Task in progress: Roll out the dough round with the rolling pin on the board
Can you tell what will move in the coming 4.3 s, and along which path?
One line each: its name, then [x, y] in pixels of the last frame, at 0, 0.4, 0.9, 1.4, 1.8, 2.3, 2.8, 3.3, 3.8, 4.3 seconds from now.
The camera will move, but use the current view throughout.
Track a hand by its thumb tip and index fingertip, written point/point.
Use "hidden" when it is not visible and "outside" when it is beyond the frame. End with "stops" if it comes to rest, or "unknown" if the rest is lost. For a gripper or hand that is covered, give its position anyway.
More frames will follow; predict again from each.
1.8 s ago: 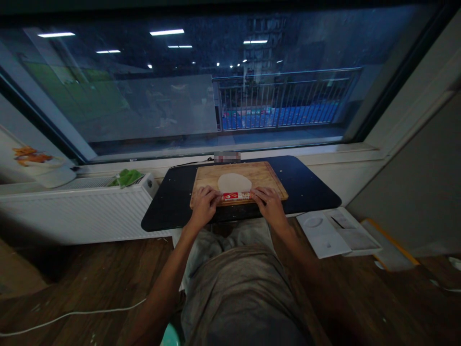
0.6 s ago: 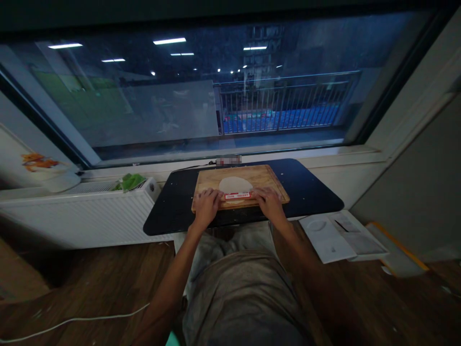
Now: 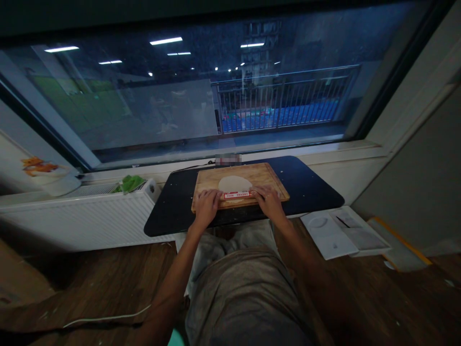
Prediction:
wooden rolling pin with red and white label: [237, 194] [237, 196] [236, 189] [234, 176] [238, 171] [239, 171] [240, 166] [233, 181] [230, 184] [228, 185]
left hand: [219, 193]/[222, 195] [219, 196]/[222, 196] [212, 187]/[213, 181] [223, 199]/[227, 198] [227, 202]/[227, 198] [229, 201]/[230, 195] [229, 201]/[231, 201] [229, 200]/[232, 199] [235, 199]/[231, 198] [235, 199]/[235, 198]
right hand: [252, 191]/[247, 190] [252, 194]/[248, 191] [251, 192]/[249, 187] [251, 185]/[251, 181] [254, 183]/[254, 180] [255, 183]/[254, 182] [256, 182]/[254, 181] [243, 193]/[242, 188] [239, 199]/[241, 193] [237, 199]/[240, 192]

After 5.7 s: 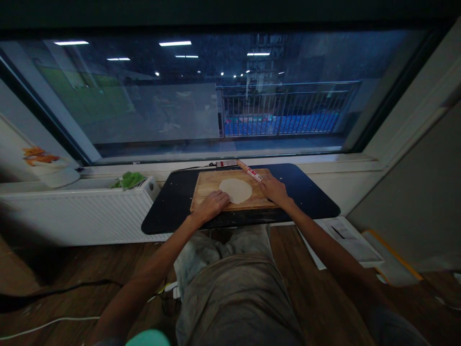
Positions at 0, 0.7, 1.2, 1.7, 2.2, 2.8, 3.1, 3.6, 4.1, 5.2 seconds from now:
left hand: [227, 202]/[228, 204] [228, 194]/[227, 197] [230, 199]/[231, 198] [228, 199]/[234, 196] [233, 198]/[235, 198] [231, 200]/[233, 201] [232, 201]/[235, 201] [231, 202]/[234, 203] [226, 203]/[232, 205] [242, 212]/[239, 208]
right hand: [259, 182]/[257, 175] [242, 200]/[238, 195] [239, 196]/[236, 196] [236, 197]/[234, 196] [235, 197]/[236, 198] [241, 200]/[237, 201] [239, 201]/[235, 202] [238, 200]/[237, 199] [241, 200]/[239, 202] [258, 183]/[258, 179]

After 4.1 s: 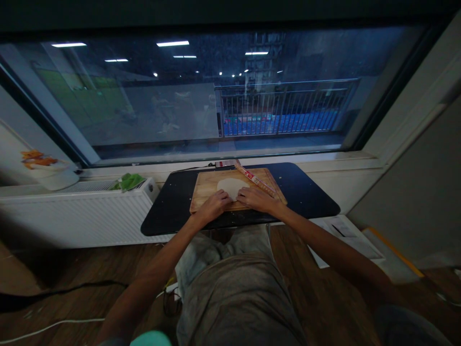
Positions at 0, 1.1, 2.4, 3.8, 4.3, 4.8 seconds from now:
wooden rolling pin with red and white label: [254, 179] [255, 180] [231, 194] [231, 192] [231, 192] [232, 188]
left hand: [225, 203]/[232, 205] [241, 212]/[239, 208] [228, 200]/[228, 198] [227, 202]/[229, 203] [224, 201]/[226, 202] [224, 199]/[224, 201]
right hand: [240, 200]/[238, 202] [257, 183]/[257, 178] [239, 191]/[242, 191] stops

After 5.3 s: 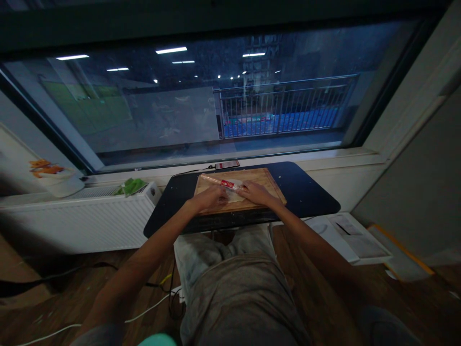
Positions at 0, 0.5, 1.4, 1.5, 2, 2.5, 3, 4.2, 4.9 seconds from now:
wooden rolling pin with red and white label: [231, 186] [231, 186] [231, 186] [232, 187] [237, 193] [238, 197] [239, 205] stops
left hand: [225, 201]/[223, 205] [225, 202]/[225, 203] [225, 203]/[225, 206] [223, 203]/[226, 206] [225, 184]/[226, 187] [222, 192]/[224, 189] [222, 199]/[222, 193] [222, 201]/[224, 195] [222, 197]/[223, 193]
right hand: [236, 190]/[240, 189] [235, 190]/[241, 190] [236, 190]/[240, 189] [237, 190]/[241, 189] [245, 195]/[243, 190] [250, 188]/[249, 184] [255, 195]/[256, 187] [257, 194]/[257, 189] [255, 190]/[255, 187]

